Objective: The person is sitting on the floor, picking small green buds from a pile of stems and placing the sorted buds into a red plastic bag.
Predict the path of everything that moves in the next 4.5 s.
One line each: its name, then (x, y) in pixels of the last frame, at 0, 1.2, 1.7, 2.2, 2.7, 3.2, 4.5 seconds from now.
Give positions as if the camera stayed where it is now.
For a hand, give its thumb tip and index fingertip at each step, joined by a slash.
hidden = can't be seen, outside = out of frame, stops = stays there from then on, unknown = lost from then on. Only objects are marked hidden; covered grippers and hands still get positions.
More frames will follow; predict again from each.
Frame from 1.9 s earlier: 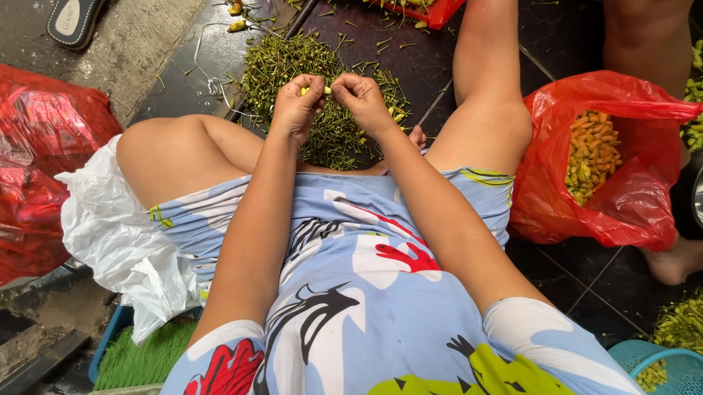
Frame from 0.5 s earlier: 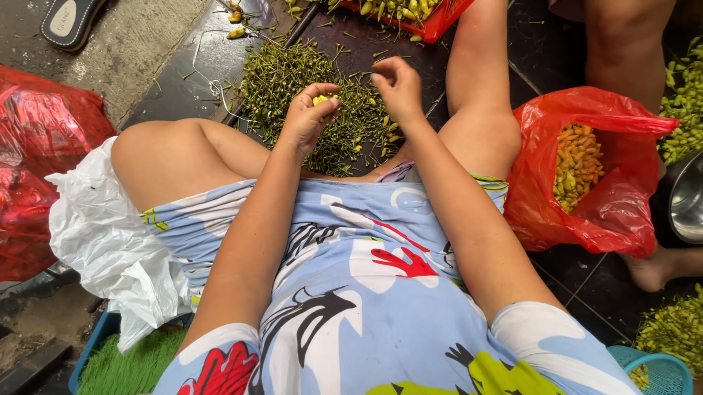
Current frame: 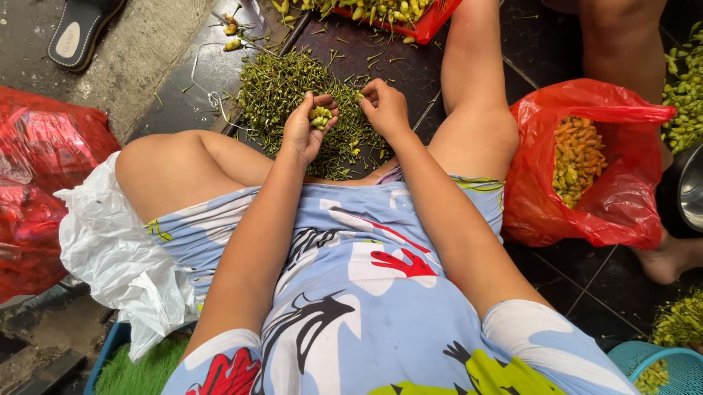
handful of small yellow-green chili buds: (320, 116) (321, 117) (329, 116) (294, 107) (277, 98) (279, 99) (313, 114)
left hand: (310, 90)/(329, 97) (326, 95)/(327, 98) (349, 110)/(346, 107) (295, 84)/(292, 84) (273, 79)/(269, 75) (273, 83)/(270, 73) (313, 90)/(311, 95)
right hand: (361, 103)/(363, 94) (348, 119)/(347, 112) (351, 99)/(352, 113) (331, 126)/(328, 105) (325, 79)/(304, 51) (329, 74)/(319, 70) (333, 87)/(327, 69)

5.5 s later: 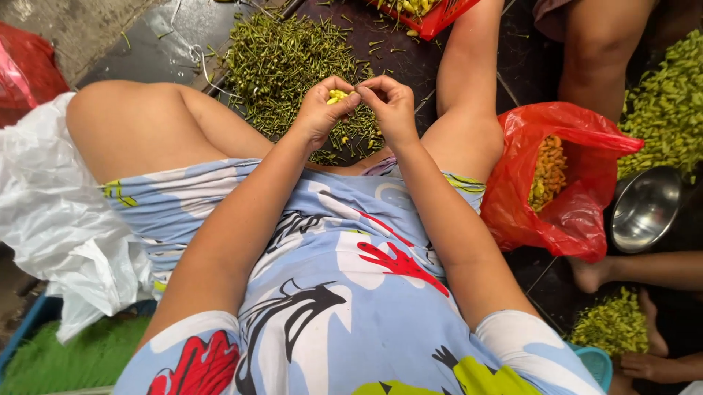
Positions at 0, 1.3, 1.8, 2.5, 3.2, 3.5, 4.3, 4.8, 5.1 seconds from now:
handful of small yellow-green chili buds: (336, 98) (329, 101) (339, 98) (329, 101) (320, 101) (325, 98) (318, 94) (318, 98) (313, 100)
left hand: (360, 97)/(351, 93) (349, 97)/(343, 93) (354, 100)/(353, 86) (346, 94)/(342, 97) (329, 82)/(328, 85) (347, 94)/(341, 91) (337, 88)/(333, 86) (320, 76)/(322, 81) (334, 91)/(326, 89)
right hand: (358, 89)/(359, 89) (360, 92)/(361, 88) (362, 91)/(366, 74) (355, 97)/(352, 103) (349, 108)/(351, 102) (353, 97)/(355, 96) (346, 100)/(350, 104) (344, 107)/(348, 103) (341, 100)/(346, 98)

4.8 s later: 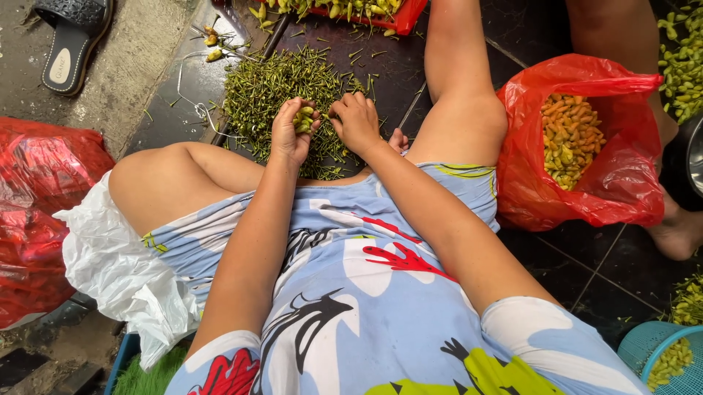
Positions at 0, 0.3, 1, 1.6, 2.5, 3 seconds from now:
handful of small yellow-green chili buds: (303, 118) (302, 121) (311, 128) (317, 123) (319, 125) (325, 120)
left hand: (300, 98)/(303, 102) (318, 108)/(312, 107) (305, 97)/(312, 109) (330, 113)/(328, 112) (318, 99)/(324, 105) (333, 112)/(333, 94)
right hand: (331, 120)/(333, 115) (323, 115)/(327, 111) (330, 116)/(331, 109) (327, 105)/(328, 107) (366, 134)/(365, 123) (343, 103)/(343, 95)

